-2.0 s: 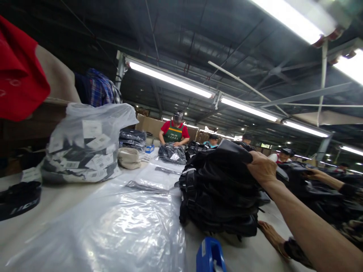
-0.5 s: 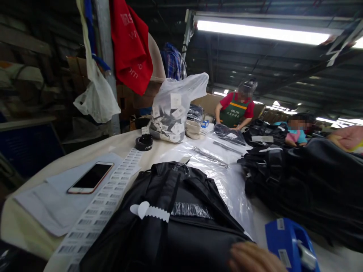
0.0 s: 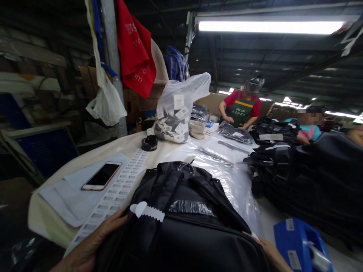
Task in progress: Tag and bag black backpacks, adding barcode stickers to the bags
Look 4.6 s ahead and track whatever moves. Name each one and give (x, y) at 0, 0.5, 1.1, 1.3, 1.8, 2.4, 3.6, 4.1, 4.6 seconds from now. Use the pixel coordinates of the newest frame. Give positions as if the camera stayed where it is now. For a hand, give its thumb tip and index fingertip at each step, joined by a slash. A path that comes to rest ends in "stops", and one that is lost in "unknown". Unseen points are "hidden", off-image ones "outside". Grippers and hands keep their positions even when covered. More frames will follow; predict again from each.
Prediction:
black backpack: (179, 223) (187, 229) (186, 228) (186, 227) (187, 234) (189, 223) (185, 191) stops
bunch of white and black hang tags: (189, 159) (189, 159) (189, 159) (189, 159) (189, 159) (189, 159) (189, 159) (203, 161) (204, 154)
right hand: (246, 229)/(242, 238) (265, 246)/(269, 252) (231, 249)/(234, 232) (230, 243)/(235, 224) (228, 253)/(231, 229) (205, 233)/(208, 211) (202, 178)/(206, 170) (204, 167)/(207, 165) (200, 155)/(201, 158)

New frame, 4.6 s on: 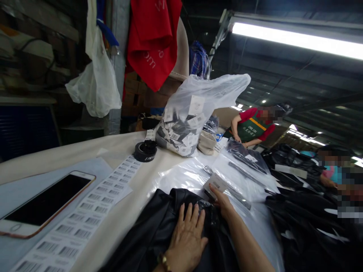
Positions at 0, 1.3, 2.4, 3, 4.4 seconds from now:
bunch of white and black hang tags: (217, 187) (211, 235) (209, 248) (211, 246) (225, 246)
left hand: (211, 239)/(205, 212) (196, 212)/(201, 207) (204, 226)/(205, 220) (215, 254)/(210, 211) (209, 230)/(208, 213)
right hand: (211, 185)/(209, 188) (220, 241)/(215, 238) (215, 246)/(214, 239) (214, 241)/(215, 226) unknown

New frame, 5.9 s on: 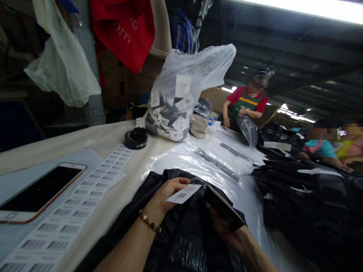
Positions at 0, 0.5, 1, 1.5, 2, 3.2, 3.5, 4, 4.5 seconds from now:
bunch of white and black hang tags: (204, 201) (198, 194) (207, 195) (204, 194) (206, 194) (195, 224) (193, 223) (189, 224) (193, 219)
left hand: (186, 190)/(187, 183) (188, 190)/(188, 183) (189, 190)/(188, 184) (188, 190)/(187, 183) (188, 189)/(187, 182) (194, 200)/(192, 196) (194, 198)/(193, 198) (198, 203)/(195, 198) (199, 207)/(198, 198)
right hand: (214, 205)/(211, 201) (220, 209)/(220, 198) (221, 196)/(226, 204) (226, 197)/(229, 192) (227, 207)/(230, 193) (195, 242)/(190, 233) (196, 244)/(190, 236) (197, 240)/(197, 245) (200, 183)/(200, 184)

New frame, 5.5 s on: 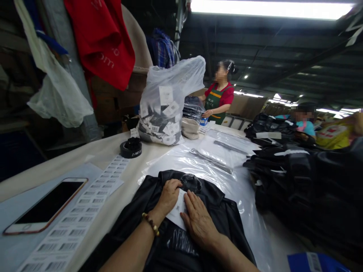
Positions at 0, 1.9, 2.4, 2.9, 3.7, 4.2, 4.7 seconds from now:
black backpack: (179, 233) hidden hidden (199, 218) (179, 196) (180, 196) (180, 200)
bunch of white and black hang tags: (179, 210) hidden hidden (188, 210) stops
clear plastic packing bag: (204, 174) (204, 174) (204, 174) (204, 174) (204, 174) (195, 170) (196, 163)
right hand: (183, 214)/(184, 196) outside outside (231, 182)/(231, 180) (199, 180)/(196, 177) (205, 167)/(204, 171) (206, 158)/(207, 168)

